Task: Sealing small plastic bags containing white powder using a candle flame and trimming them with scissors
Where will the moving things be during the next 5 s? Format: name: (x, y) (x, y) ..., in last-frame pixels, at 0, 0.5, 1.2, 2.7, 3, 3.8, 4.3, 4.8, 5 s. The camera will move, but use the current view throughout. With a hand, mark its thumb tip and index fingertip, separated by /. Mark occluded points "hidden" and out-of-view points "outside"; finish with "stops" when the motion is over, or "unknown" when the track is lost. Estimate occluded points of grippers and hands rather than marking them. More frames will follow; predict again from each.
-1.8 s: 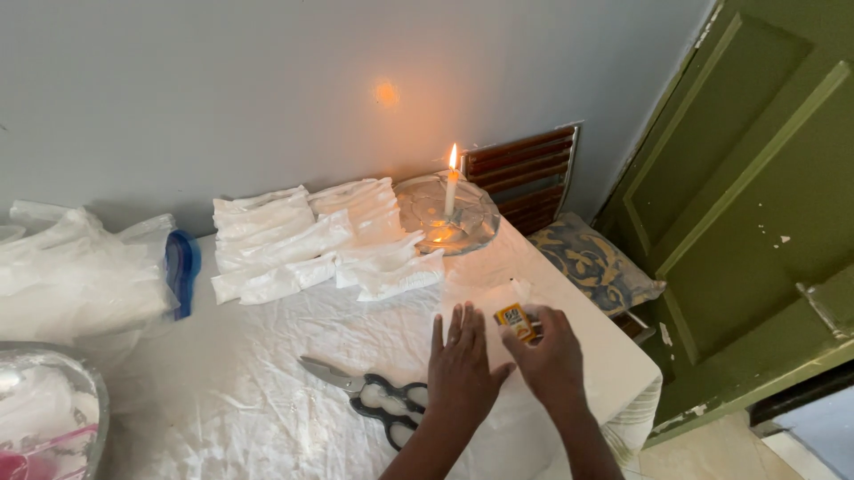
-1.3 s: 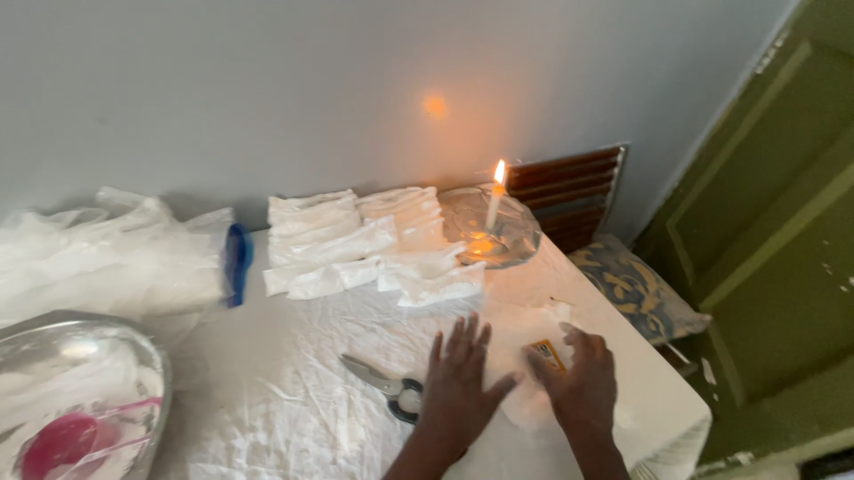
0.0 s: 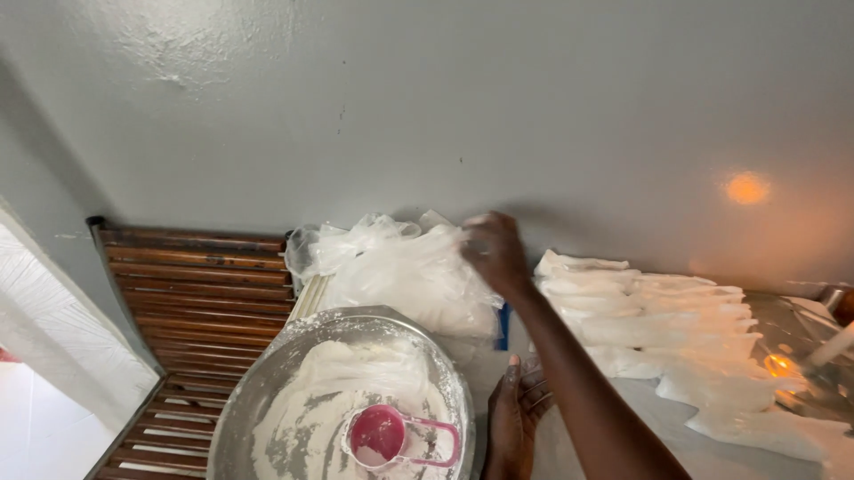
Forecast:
small translucent plastic bag: (447, 253) (540, 370) (625, 399) (596, 442) (597, 442) (579, 445) (599, 427) (612, 415) (613, 414)
left hand: (514, 361)/(531, 362) (528, 363)/(533, 357) (606, 435)/(602, 428) (534, 380)/(535, 404) (555, 391)/(545, 411) (529, 383)/(526, 390) (562, 412)/(547, 406) (557, 406)/(523, 384) (597, 473)/(525, 381)
right hand: (458, 248)/(462, 242) (613, 425)/(615, 428) (654, 386)/(684, 429) (643, 402)/(641, 410) (641, 401)/(635, 402) (655, 401)/(643, 393) (670, 389)/(665, 386) outside/(631, 417) (649, 468)/(648, 446)

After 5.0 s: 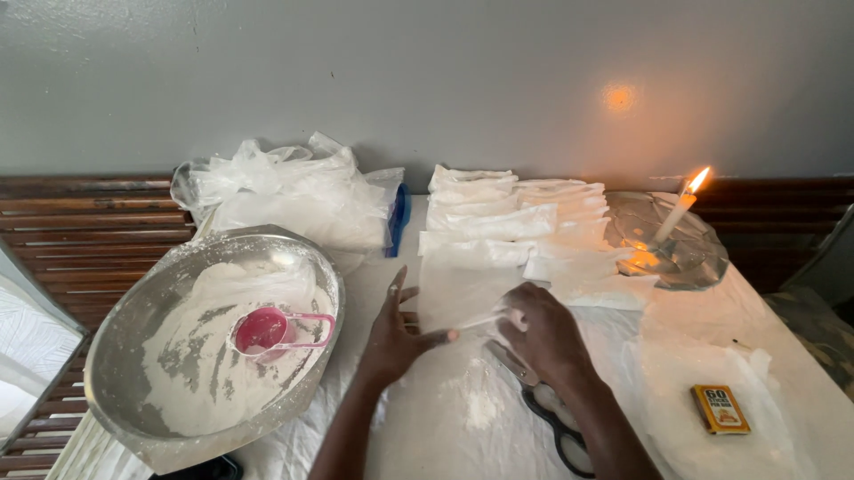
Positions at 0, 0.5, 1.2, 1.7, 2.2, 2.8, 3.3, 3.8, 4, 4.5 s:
small translucent plastic bag: (470, 287) (477, 330) (443, 459) (441, 461) (433, 437) (425, 430) (428, 437) (426, 443) (428, 449) (439, 427)
left hand: (447, 330)/(398, 271) (425, 342)/(413, 306) outside/(389, 464) outside/(467, 439) (447, 475)/(446, 420) (407, 440)/(379, 389) outside outside/(399, 464) (389, 458)/(369, 425) (397, 405)/(352, 362)
right hand: (500, 326)/(501, 310) (544, 364)/(546, 350) outside/(506, 448) (467, 396)/(466, 385) (411, 478)/(418, 408) (417, 470)/(447, 398) (363, 471)/(345, 413) (364, 443)/(363, 368) (435, 370)/(451, 329) (465, 374)/(477, 333)

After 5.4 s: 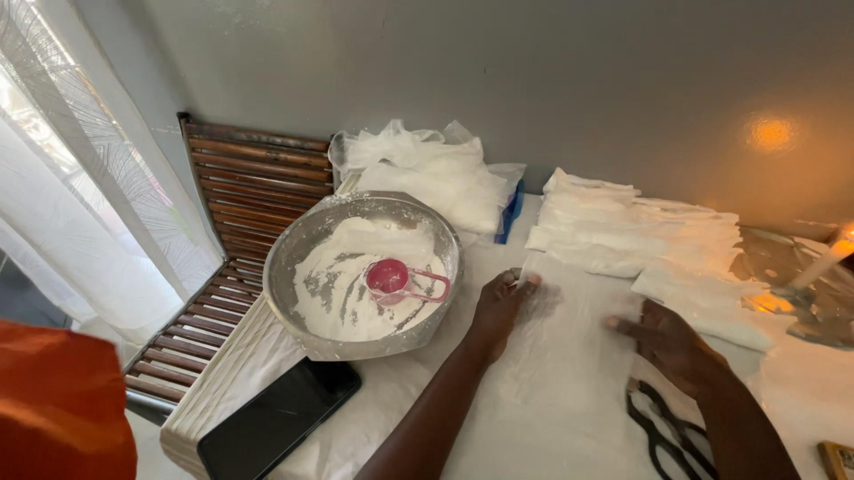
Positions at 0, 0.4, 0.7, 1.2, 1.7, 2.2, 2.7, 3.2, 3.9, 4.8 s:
left hand: (538, 276)/(539, 280) (526, 278)/(522, 287) (531, 282)/(525, 288) (552, 305)/(540, 303) (525, 276)/(519, 288) (528, 277)/(525, 286) (523, 274)/(517, 285) (519, 280)/(529, 288) (528, 290)/(518, 275) (528, 293)/(520, 288)
right hand: (608, 321)/(598, 302) (628, 317)/(629, 318) (626, 314)/(625, 320) (633, 313)/(628, 315) (631, 316)/(626, 316) (627, 314)/(624, 316) (633, 317)/(631, 316) (641, 308)/(632, 312) (626, 318)/(623, 307) (625, 319)/(623, 320)

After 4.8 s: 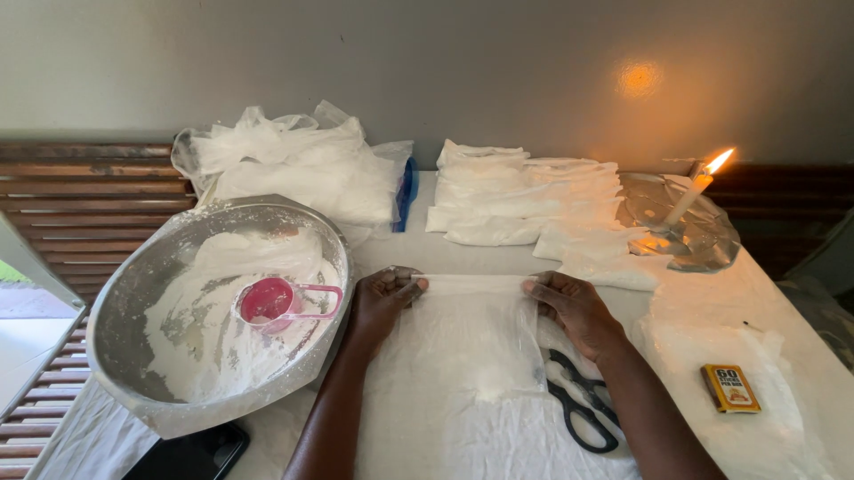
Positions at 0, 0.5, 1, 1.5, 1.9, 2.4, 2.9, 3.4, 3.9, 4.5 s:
small translucent plastic bag: (474, 333) (474, 334) (471, 336) (473, 335) (471, 335) (470, 333) (468, 331) (597, 292) (748, 224) (713, 213)
left hand: (429, 283)/(421, 278) (418, 284)/(426, 278) (425, 287)/(423, 281) (424, 284)/(422, 278) (418, 285)/(421, 282) (424, 288)/(419, 277) (418, 281)/(417, 279) (538, 231)/(530, 231) (676, 191)/(667, 195) (663, 191)/(655, 198)
right hand: (528, 287)/(527, 288) (532, 285)/(526, 282) (524, 290)/(520, 281) (528, 285)/(525, 282) (529, 287)/(524, 283) (525, 291)/(522, 283) (522, 289)/(518, 284) (683, 255)/(674, 249) (788, 179)/(790, 185) (747, 171)/(744, 182)

